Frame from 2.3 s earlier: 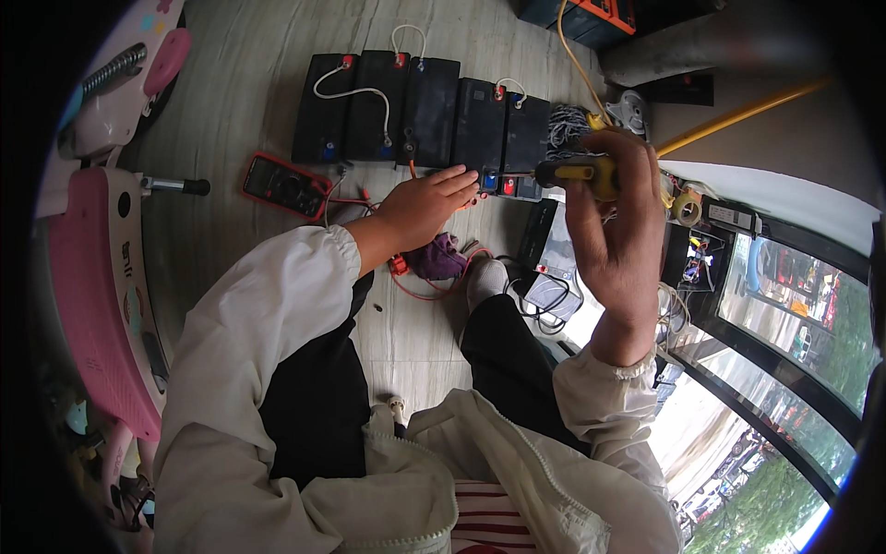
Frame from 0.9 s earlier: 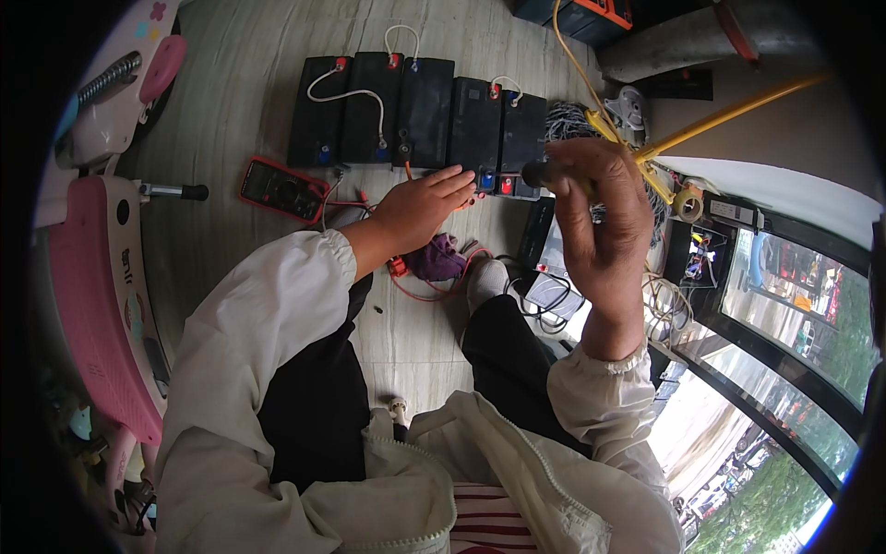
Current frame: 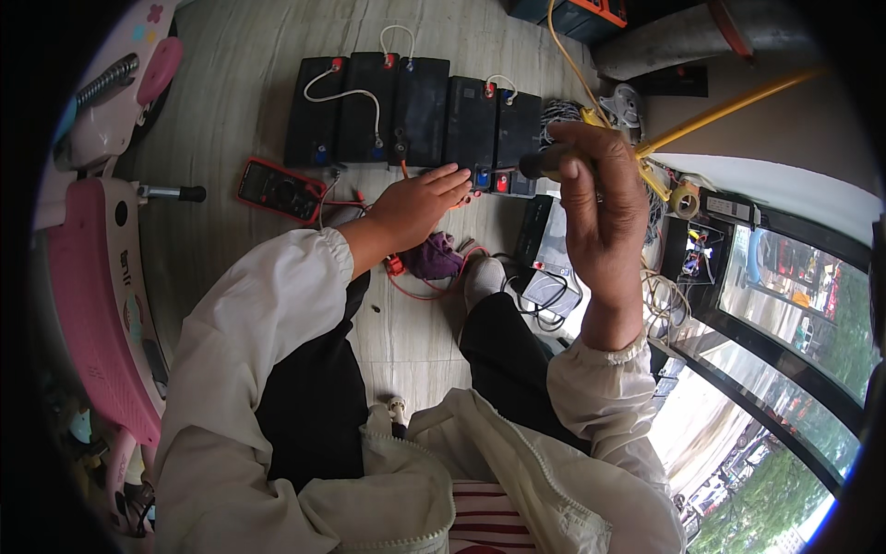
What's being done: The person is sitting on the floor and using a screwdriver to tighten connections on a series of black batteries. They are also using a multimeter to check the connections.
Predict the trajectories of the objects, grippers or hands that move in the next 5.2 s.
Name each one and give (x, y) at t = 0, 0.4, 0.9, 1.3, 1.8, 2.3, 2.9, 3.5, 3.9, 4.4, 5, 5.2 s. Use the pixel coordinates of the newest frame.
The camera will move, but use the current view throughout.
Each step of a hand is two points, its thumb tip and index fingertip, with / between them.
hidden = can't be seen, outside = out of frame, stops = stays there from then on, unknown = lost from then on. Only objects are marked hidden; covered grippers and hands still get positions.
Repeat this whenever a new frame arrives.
right hand: (557, 160)/(559, 130) (542, 162)/(567, 128) (540, 171)/(563, 136) (556, 158)/(577, 135) (564, 157)/(572, 138) (551, 162)/(566, 136) (556, 171)/(558, 132) (549, 180)/(561, 141) (532, 193)/(560, 148) (548, 199)/(546, 154) (541, 188)/(557, 145) (549, 183)/(565, 146)

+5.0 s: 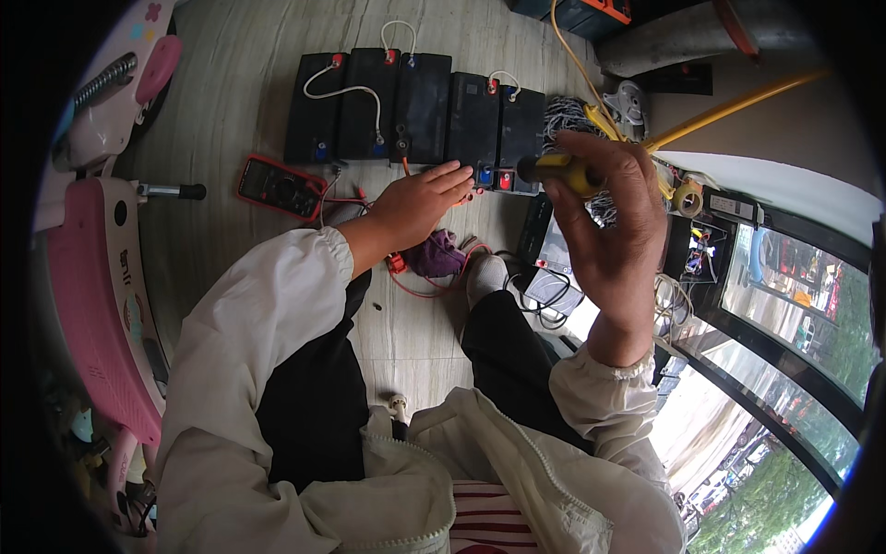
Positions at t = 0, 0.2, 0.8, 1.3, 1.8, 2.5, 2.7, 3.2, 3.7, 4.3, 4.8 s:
right hand: (548, 187)/(565, 144) (556, 182)/(573, 144) (545, 194)/(574, 154) (538, 194)/(576, 149) (538, 190)/(575, 144) (541, 198)/(561, 139) (543, 199)/(546, 145) (538, 191)/(551, 130) (544, 182)/(567, 139) (543, 189)/(561, 144) (538, 176)/(570, 133)

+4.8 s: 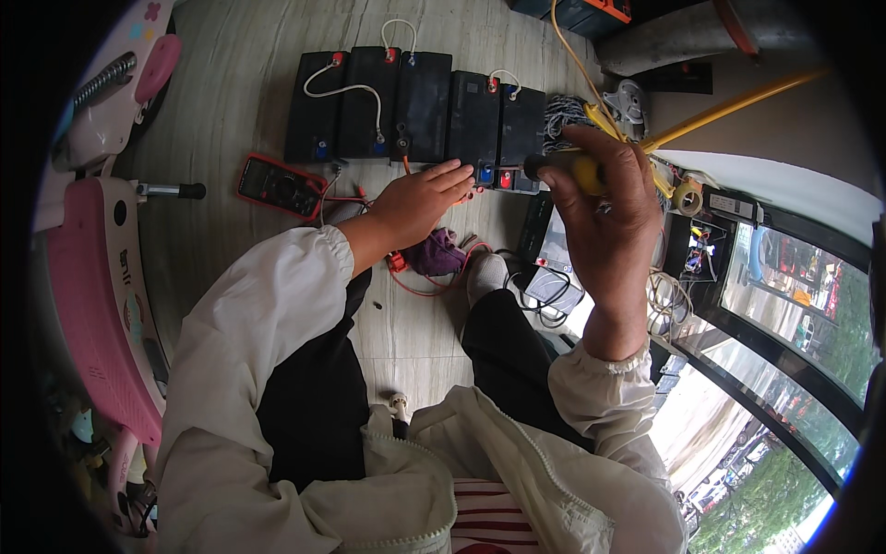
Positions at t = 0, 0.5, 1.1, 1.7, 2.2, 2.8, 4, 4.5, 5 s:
yellow and black screwdriver: (558, 166) (567, 161) (564, 163) (552, 139) (485, 134) (461, 113) (410, 108) (429, 97) (428, 88)
left hand: (437, 203)/(471, 180) (438, 202)/(471, 180) (439, 203)/(471, 180) (427, 207)/(451, 189) (429, 210)/(439, 196) (431, 209)/(441, 195) (428, 211)/(439, 199) stops
right hand: (540, 175)/(572, 132) (553, 160)/(586, 138) (542, 165)/(583, 140) (539, 147)/(597, 112) (446, 149)/(493, 101) (439, 130)/(464, 82) (388, 140)/(387, 77) (407, 112)/(423, 68) (405, 106)/(416, 67)

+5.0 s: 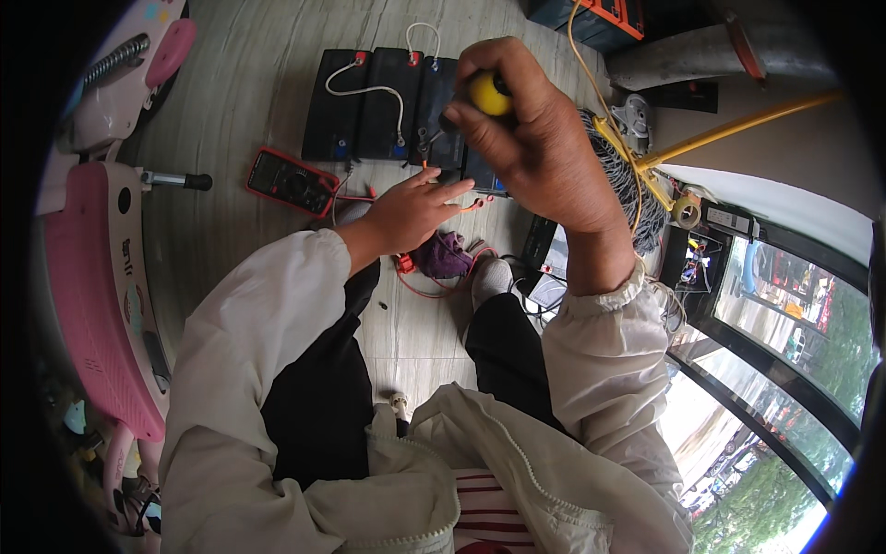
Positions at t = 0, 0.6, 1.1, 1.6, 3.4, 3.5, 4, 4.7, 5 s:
yellow and black screwdriver: (472, 102) (477, 97) (475, 105) (465, 113) (462, 111) (452, 107) (453, 107) (460, 114) (450, 117)
left hand: (438, 213)/(448, 205) (451, 139)/(461, 113) (449, 134)/(449, 118) (441, 140)/(434, 128) (445, 145)/(450, 93) (439, 142)/(445, 94) (437, 135)/(441, 99) stops
right hand: (448, 118)/(463, 81) (432, 100)/(459, 79) (430, 114)/(452, 88) (420, 133)/(436, 103) (474, 133)/(452, 75) (467, 132)/(446, 76) (466, 132)/(445, 74) (464, 140)/(448, 89) (451, 150)/(435, 83)

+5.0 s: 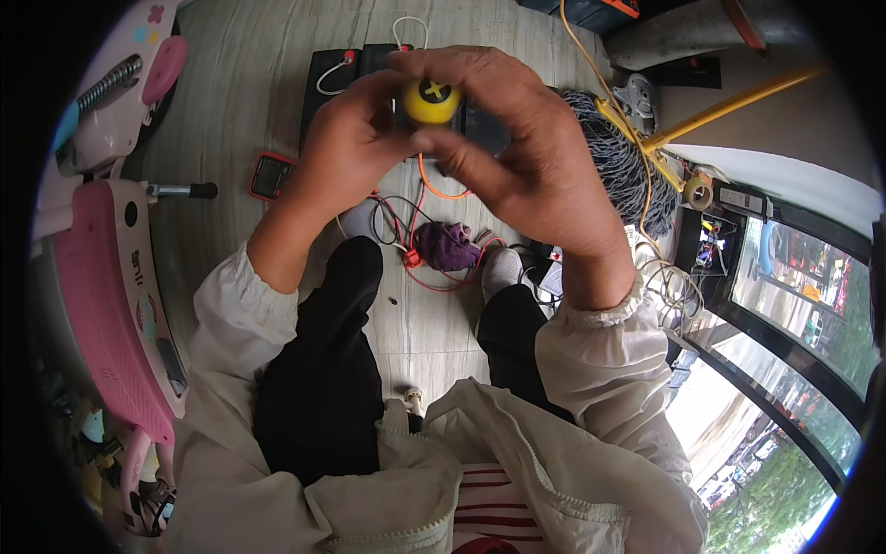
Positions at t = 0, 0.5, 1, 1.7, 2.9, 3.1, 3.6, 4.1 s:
yellow and black screwdriver: (429, 104) (429, 102) (435, 105) (435, 87) (433, 103) (433, 89) (425, 93) (437, 85)
left hand: (425, 128)/(419, 88) (426, 129)/(420, 84) (429, 126)/(423, 86) (429, 127)/(426, 76) (424, 127)/(427, 83) (425, 128)/(423, 82) (412, 121)/(405, 79) (430, 173)/(433, 182)
right hand: (427, 136)/(398, 70) (424, 139)/(398, 76) (424, 137)/(394, 66) (436, 122)/(408, 44) (429, 129)/(400, 55) (428, 125)/(404, 53) (427, 127)/(399, 50) (428, 113)/(419, 7)

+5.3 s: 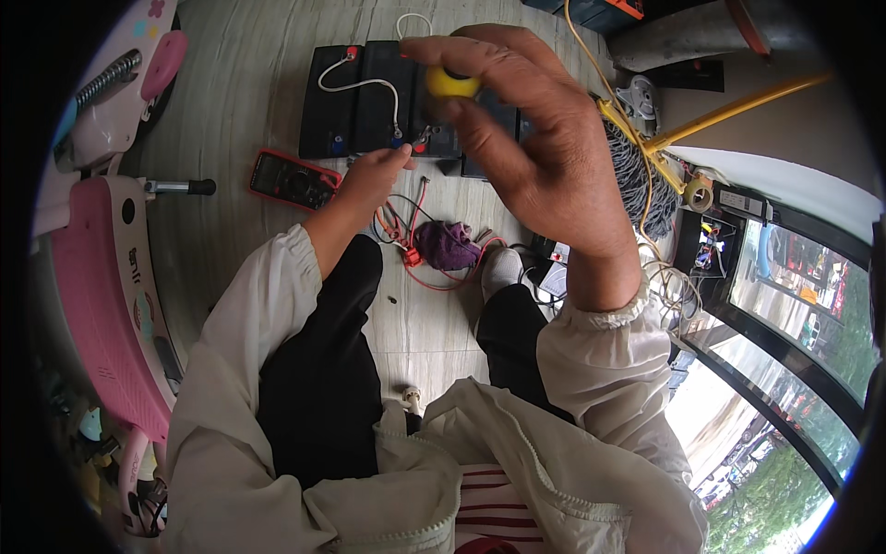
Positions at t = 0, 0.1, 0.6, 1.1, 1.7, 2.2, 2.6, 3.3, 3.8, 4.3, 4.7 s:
short orange jumper wire: (414, 147) (410, 146) (411, 144) (411, 146) (386, 207) stops
right hand: (440, 117)/(419, 63) (433, 117)/(411, 65) (430, 117)/(415, 62) (446, 115)/(424, 56) (456, 114)/(428, 58) (456, 112)/(434, 51) (448, 109)/(430, 43) (470, 106)/(450, 43) (456, 109)/(449, 41) (469, 109)/(454, 46) (472, 111)/(453, 56)

